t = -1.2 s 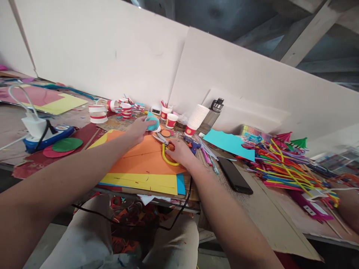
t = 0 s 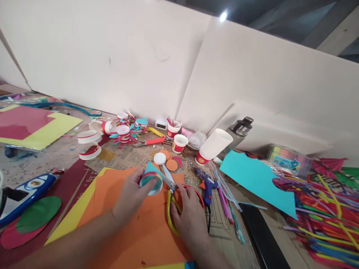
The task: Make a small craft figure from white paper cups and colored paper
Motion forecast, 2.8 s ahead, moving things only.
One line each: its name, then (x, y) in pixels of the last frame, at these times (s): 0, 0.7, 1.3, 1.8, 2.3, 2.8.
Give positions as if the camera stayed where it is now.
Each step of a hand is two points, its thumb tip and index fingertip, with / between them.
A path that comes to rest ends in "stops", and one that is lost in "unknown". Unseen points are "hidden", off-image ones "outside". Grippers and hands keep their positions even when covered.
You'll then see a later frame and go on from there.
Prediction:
paper cup ring with turquoise paper: (151, 180) (154, 185) (151, 184) (153, 185) (157, 185) (158, 185)
yellow and red handled scissors: (174, 196) (175, 198) (176, 199) (191, 196) (188, 201) (184, 207)
left hand: (158, 177)/(154, 181) (161, 180)/(155, 188) (157, 180)/(153, 185) (162, 187)/(160, 181) (168, 187)/(165, 178) (168, 186)/(165, 179)
right hand: (176, 201)/(176, 186) (175, 203)/(177, 184) (176, 204)/(177, 185) (181, 195)/(187, 179) unknown

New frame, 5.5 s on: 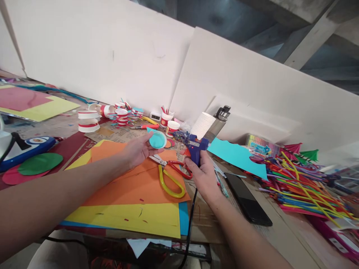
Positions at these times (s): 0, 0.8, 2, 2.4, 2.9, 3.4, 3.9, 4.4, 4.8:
paper cup ring with turquoise paper: (157, 140) (159, 140) (160, 140) (159, 139) (162, 144) stops
blue hot glue gun: (194, 145) (184, 149) (183, 150) (182, 151) (182, 152) (178, 155) (181, 154) (181, 152) (183, 151)
left hand: (154, 132)/(161, 134) (156, 133)/(163, 137) (158, 134)/(163, 137) (156, 132)/(163, 136) (158, 136)/(167, 139) stops
right hand: (186, 157)/(185, 148) (181, 159)/(182, 144) (181, 160)/(181, 144) (180, 160)/(180, 146) (179, 161)/(179, 147) (176, 165)/(174, 150) (177, 164)/(177, 148) (176, 163)/(176, 149) (178, 161)/(178, 147)

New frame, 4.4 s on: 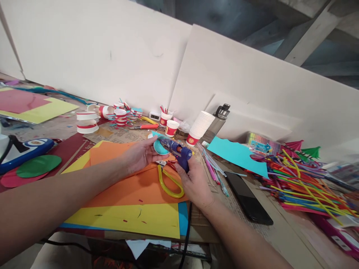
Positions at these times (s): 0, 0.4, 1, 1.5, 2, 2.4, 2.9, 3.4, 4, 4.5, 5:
paper cup ring with turquoise paper: (161, 145) (161, 145) (159, 143) (164, 141) (163, 140) (163, 140) (164, 143) (166, 144) (163, 144) (160, 136) (161, 137)
left hand: (157, 136)/(166, 138) (158, 137)/(166, 138) (156, 134)/(165, 137) (159, 138)/(167, 136) (159, 136)/(164, 137) (157, 135)/(164, 137) (161, 138)/(163, 141) (163, 144)/(166, 140) (159, 136)/(165, 139) (157, 130)/(161, 132) (163, 134)/(165, 134)
right hand: (175, 163)/(175, 148) (177, 161)/(177, 146) (176, 162)/(175, 149) (180, 159)/(180, 148) (177, 161)/(175, 147) (176, 162)/(174, 149) (183, 158)/(184, 145) (182, 159)/(182, 147) (181, 160)/(181, 147) (179, 160)/(179, 148) (177, 163)/(177, 149)

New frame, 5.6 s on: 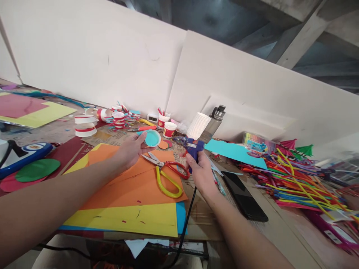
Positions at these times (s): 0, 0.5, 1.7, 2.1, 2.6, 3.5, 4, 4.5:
yellow and red handled scissors: (166, 172) (166, 172) (163, 171) (166, 172) (191, 158) (182, 168) (178, 169) (175, 165)
blue hot glue gun: (192, 147) hidden (196, 157) stops

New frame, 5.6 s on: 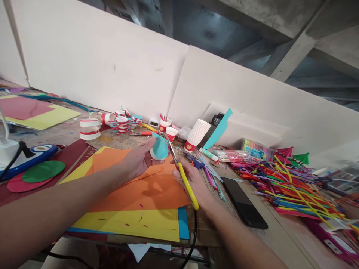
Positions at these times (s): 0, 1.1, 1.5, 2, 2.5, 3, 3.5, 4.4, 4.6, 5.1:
right hand: (169, 171)/(170, 167) (168, 169)/(169, 165) (168, 170)/(169, 166) (168, 171)/(169, 168) (169, 172)/(170, 169) (171, 171)/(172, 169) (171, 172)/(170, 169) (170, 173)/(172, 174) stops

